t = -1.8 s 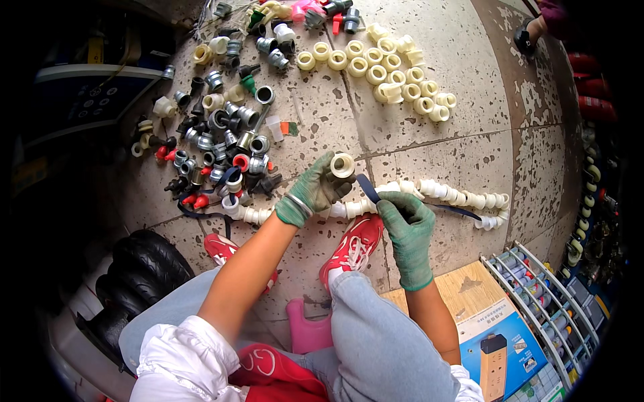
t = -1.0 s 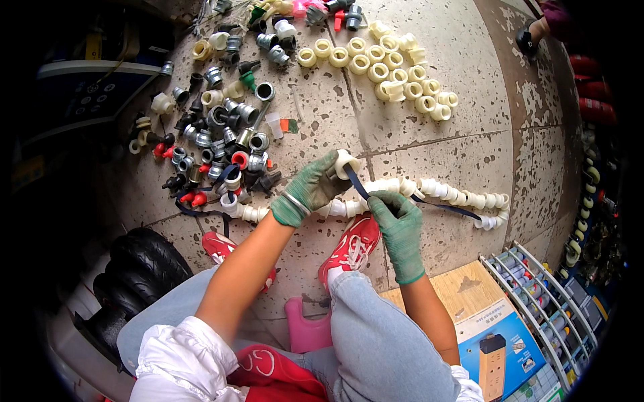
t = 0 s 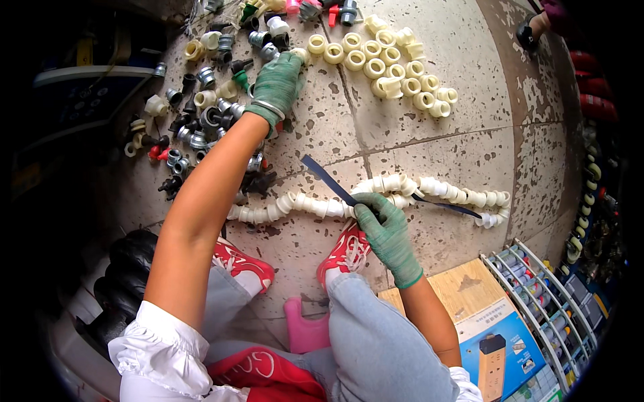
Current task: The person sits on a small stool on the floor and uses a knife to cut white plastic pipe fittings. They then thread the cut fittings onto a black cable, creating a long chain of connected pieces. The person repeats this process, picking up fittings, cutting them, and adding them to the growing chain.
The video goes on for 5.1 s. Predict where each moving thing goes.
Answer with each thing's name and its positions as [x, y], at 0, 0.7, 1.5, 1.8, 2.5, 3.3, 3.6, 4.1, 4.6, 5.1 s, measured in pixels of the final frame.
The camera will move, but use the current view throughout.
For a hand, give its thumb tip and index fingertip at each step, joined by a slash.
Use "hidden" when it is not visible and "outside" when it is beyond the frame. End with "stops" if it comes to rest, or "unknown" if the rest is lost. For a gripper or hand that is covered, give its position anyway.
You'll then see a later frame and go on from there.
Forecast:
dark blue flat strap: [330, 181] [359, 167] [364, 186] [364, 177] [384, 162] [398, 167] [357, 169] [363, 187] [374, 177] [376, 194]
chain of white pipe fittings: [401, 186] [403, 186] [409, 187] stops
cream plastic pipe fitting: [300, 56] [329, 146] [351, 185] hidden hidden hidden hidden hidden hidden hidden
cream plastic pipe fitting: [392, 88] [392, 88] [392, 88] [392, 88] [375, 118] [379, 153] [332, 148] [358, 174] hidden hidden
cream plastic pipe fitting: [380, 86] [380, 86] [380, 86] [380, 86] [380, 86] [380, 86] [380, 86] [380, 86] [380, 86] [365, 113]
left hand: [299, 75]/[300, 57] [313, 140]/[326, 130] [351, 180]/[365, 159] [355, 149]/[369, 132] [362, 118]/[372, 103] [376, 152]/[375, 140] [318, 139]/[335, 133] [345, 157]/[359, 142] [381, 157]/[390, 142] [358, 110]/[363, 101]
right hand: [358, 208]/[352, 199] [380, 193]/[378, 185] [366, 200]/[377, 176] [367, 199]/[365, 175] [392, 198]/[387, 188] [400, 192]/[397, 183] [377, 200]/[375, 190] [374, 195]/[372, 188] [370, 209]/[369, 182] [377, 213]/[374, 204]

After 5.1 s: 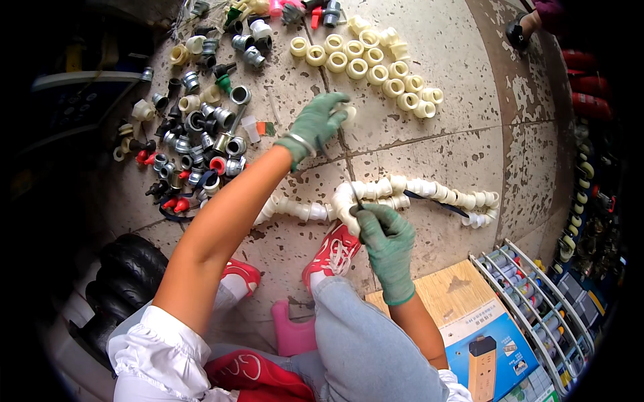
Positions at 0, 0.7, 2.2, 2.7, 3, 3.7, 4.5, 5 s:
dark blue flat strap: [357, 198] [335, 180] [328, 183] [333, 186] [328, 189] [360, 212] [325, 198] [337, 207]
chain of white pipe fittings: [392, 187] [385, 188] [389, 187] [385, 190] [376, 191] [380, 189] [370, 191] [375, 194]
cream plastic pipe fitting: [347, 117] [326, 152] hidden hidden hidden hidden hidden hidden
cream plastic pipe fitting: [299, 46] [299, 46] hidden hidden [288, 177] [314, 212] [303, 196] [313, 178]
cream plastic pipe fitting: [316, 55] [316, 55] [308, 88] [298, 115] [300, 154] [337, 200] hidden hidden
left hand: [342, 114]/[347, 104] [315, 140]/[332, 137] [302, 95]/[309, 78] [299, 118]/[300, 102] [283, 138]/[304, 142] [329, 183]/[341, 179] [297, 158]/[318, 162] [295, 164]/[319, 152]
right hand: [357, 217]/[355, 208] [345, 212]/[346, 204] [339, 217]/[331, 207] [347, 211]/[344, 199] [354, 218]/[353, 205] [344, 210]/[357, 196] [343, 220]/[341, 210] [360, 220]/[356, 218]

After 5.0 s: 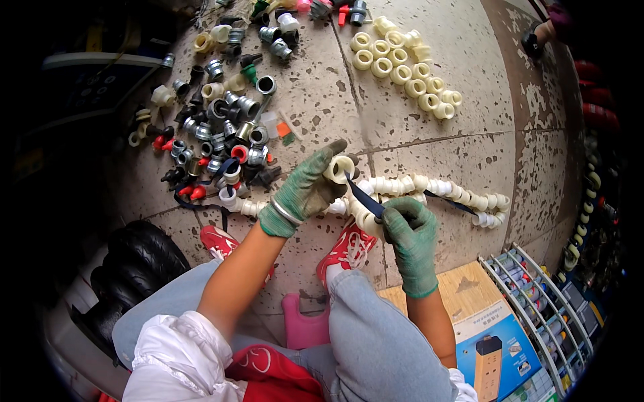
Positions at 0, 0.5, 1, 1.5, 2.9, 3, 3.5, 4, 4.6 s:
dark blue flat strap: [364, 198] [363, 189] hidden hidden [428, 165] [443, 214] [381, 173] [384, 211] [489, 222]
chain of white pipe fittings: [401, 187] [402, 186] [405, 188] [404, 187] [379, 183] [378, 197] [435, 260] [409, 270] [393, 185]
cream plastic pipe fitting: [340, 169] [348, 180] [361, 194] [353, 200] hidden hidden hidden hidden hidden
left hand: [324, 154]/[345, 144] [337, 160]/[353, 143] [356, 173]/[370, 154] [351, 172]/[360, 145] [132, 298]/[125, 263] [201, 297]/[208, 264] [442, 285]/[443, 236] [412, 246]/[416, 246] [274, 136]/[277, 118]
right hand: [386, 212]/[382, 210] [377, 203]/[379, 197] [374, 201]/[375, 201] [367, 209]/[367, 203] [483, 224]/[478, 224] [477, 232]/[466, 228] [449, 242]/[440, 234] [417, 269]/[409, 233] [504, 205]/[501, 202]

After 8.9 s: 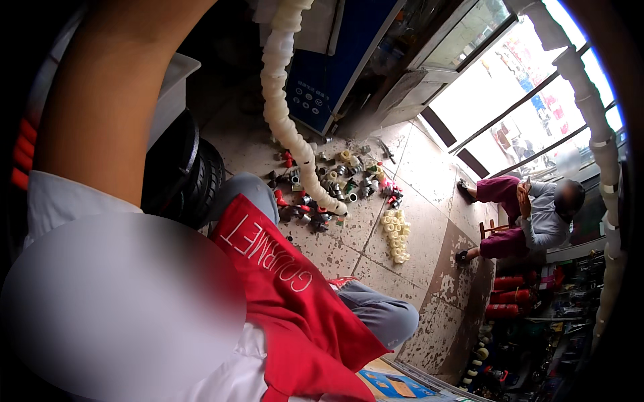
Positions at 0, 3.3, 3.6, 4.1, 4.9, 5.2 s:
dark blue flat strap: hidden [445, 295] [429, 280] [390, 265] [386, 262] [375, 247]
chain of white pipe fittings: [282, 45] [316, 229] [325, 249] [323, 258] stops
cream plastic pipe fitting: [398, 255] [398, 255] [398, 255] [398, 255] [355, 248] [352, 238]
left hand: outside [345, 275]/[350, 273] [341, 238]/[347, 237] [371, 252]/[370, 250] [356, 241]/[357, 244] [348, 232]/[353, 237]
right hand: [514, 94]/[505, 80] [526, 268]/[525, 274] [461, 273]/[460, 274] [367, 261]/[364, 261] [360, 254]/[359, 252] [377, 253]/[379, 251]

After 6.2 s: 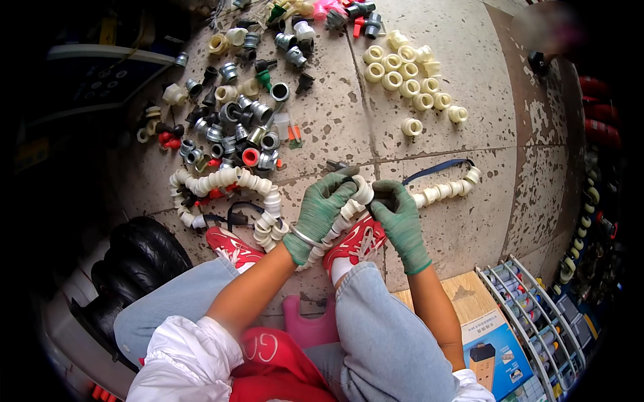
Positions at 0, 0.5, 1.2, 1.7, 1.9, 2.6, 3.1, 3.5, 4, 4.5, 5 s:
dark blue flat strap: [428, 171] [417, 137] [390, 118] [367, 168] [366, 167] [353, 173] [444, 171] [371, 163] [394, 132] [358, 159] [367, 166]
cream plastic pipe fitting: [361, 190] [407, 182] [467, 172] stops
cream plastic pipe fitting: [412, 127] [412, 127] [415, 120] [352, 166] [335, 161] [327, 155] [362, 173] [361, 177] [398, 179] [427, 181] [427, 181]
cream plastic pipe fitting: [423, 102] [423, 102] [423, 102] [423, 102] [423, 102] [423, 102] [423, 102] [423, 102] [407, 124] [350, 168] [343, 161]
black plastic hose connector: [335, 166] [339, 167] [302, 145] stops
left hand: [361, 192]/[360, 179] [338, 150]/[339, 139] [357, 175]/[364, 165] [341, 161]/[355, 161] [323, 152]/[337, 154] [315, 148]/[329, 148] [352, 169]/[359, 158] [359, 155]/[367, 142] [358, 172]/[360, 160] [336, 161]/[347, 159] [335, 161]/[343, 157]
right hand: [377, 198]/[383, 180] [423, 154]/[417, 151] [405, 142]/[406, 136] [375, 179]/[368, 169] [378, 188]/[376, 178] [376, 196]/[377, 188] [370, 192]/[373, 186] [381, 181]/[376, 164] [408, 143]/[406, 137] [374, 172]/[369, 167] [379, 177]/[382, 175]

